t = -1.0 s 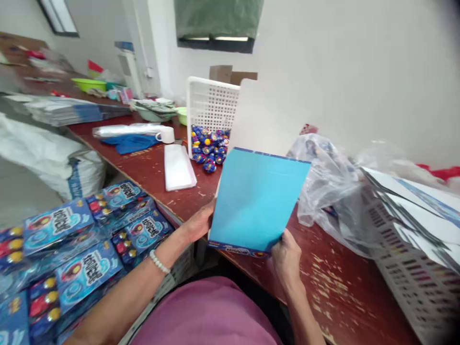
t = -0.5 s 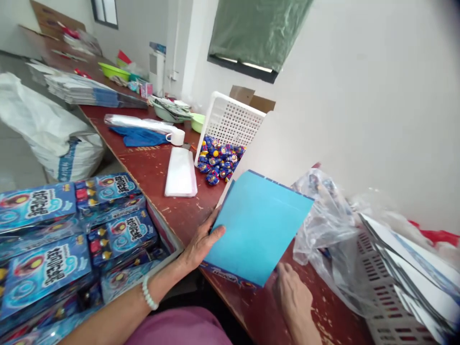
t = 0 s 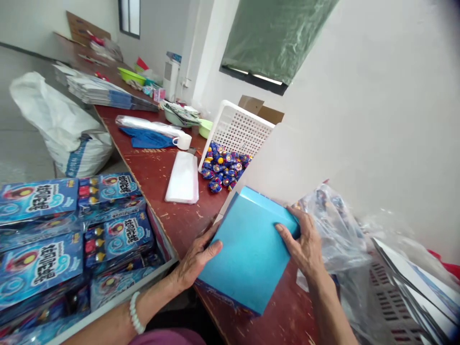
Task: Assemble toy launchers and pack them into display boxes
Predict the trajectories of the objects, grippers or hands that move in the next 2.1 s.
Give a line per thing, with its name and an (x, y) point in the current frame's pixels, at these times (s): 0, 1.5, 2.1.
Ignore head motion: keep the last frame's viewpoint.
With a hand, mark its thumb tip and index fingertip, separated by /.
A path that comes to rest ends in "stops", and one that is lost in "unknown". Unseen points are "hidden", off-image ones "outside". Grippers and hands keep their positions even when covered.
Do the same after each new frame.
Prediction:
cardboard display box with white lid: (255, 225) (256, 234) (253, 237)
light blue cardboard insert: (249, 249) (240, 260) (241, 264)
left hand: (221, 241)/(222, 218) (220, 254)/(227, 228) (235, 223)/(241, 203)
right hand: (279, 224)/(286, 208) (263, 216)/(258, 215) (275, 224)/(273, 222)

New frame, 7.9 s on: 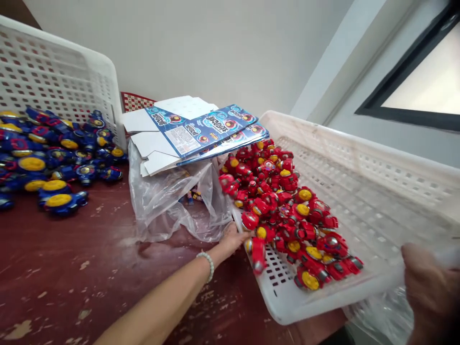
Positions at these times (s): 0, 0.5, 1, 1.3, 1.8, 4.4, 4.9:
white basket of red launchers: (345, 216) (294, 208) (245, 200) (214, 195) stops
red launcher with yellow dial: hidden hidden hidden (228, 282) (241, 299) hidden hidden
left hand: (248, 230)/(244, 230) outside (216, 298)/(223, 263) (221, 304)/(227, 261) outside/(259, 320) unknown

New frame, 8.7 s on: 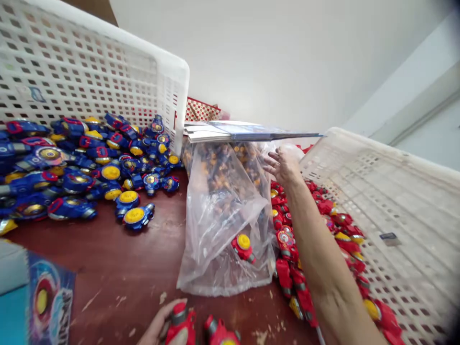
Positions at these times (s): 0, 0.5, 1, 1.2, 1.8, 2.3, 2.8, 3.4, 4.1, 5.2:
red launcher with yellow dial: (221, 334) (221, 334) (221, 334) (221, 334) (221, 334) (221, 334) (221, 334) (222, 333) outside outside
small tube with blue and yellow ends: hidden hidden hidden (264, 275) hidden outside outside outside stops
right hand: (277, 146)/(273, 149) (236, 218)/(238, 215) unknown

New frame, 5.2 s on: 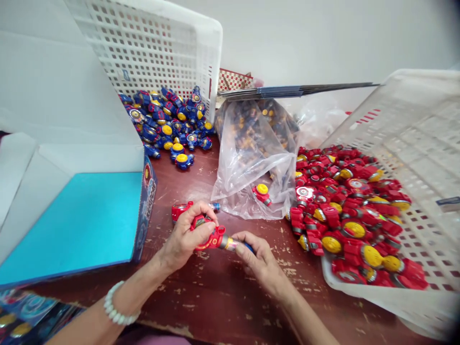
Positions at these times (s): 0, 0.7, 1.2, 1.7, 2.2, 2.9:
red launcher with yellow dial: (206, 235) (205, 235) (206, 236) (210, 234) (208, 232) (209, 225)
small tube with blue and yellow ends: (238, 246) (232, 249) (234, 249) (235, 245) (234, 247) (233, 222)
left hand: (216, 224)/(215, 224) (216, 222)/(213, 220) (215, 222)/(209, 220) (219, 220)/(214, 219) (217, 218)/(213, 216) (221, 219)/(225, 214)
right hand: (235, 246)/(230, 248) (233, 245)/(231, 253) (232, 249)/(229, 250) (231, 248)/(229, 243) (233, 233)/(232, 247) (267, 197)/(269, 185)

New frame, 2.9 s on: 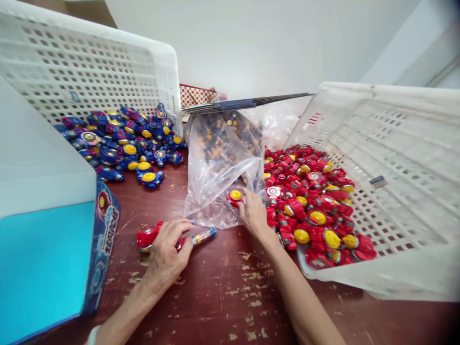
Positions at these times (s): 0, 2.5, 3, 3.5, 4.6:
red launcher with yellow dial: (178, 245) hidden hidden (194, 264) (194, 264)
red launcher with yellow dial: (235, 198) hidden (185, 199) (178, 205) (150, 310)
small tube with blue and yellow ends: (203, 237) hidden hidden (220, 246) (220, 246)
clear plastic bag of small tubes: (226, 168) hidden hidden hidden (217, 172)

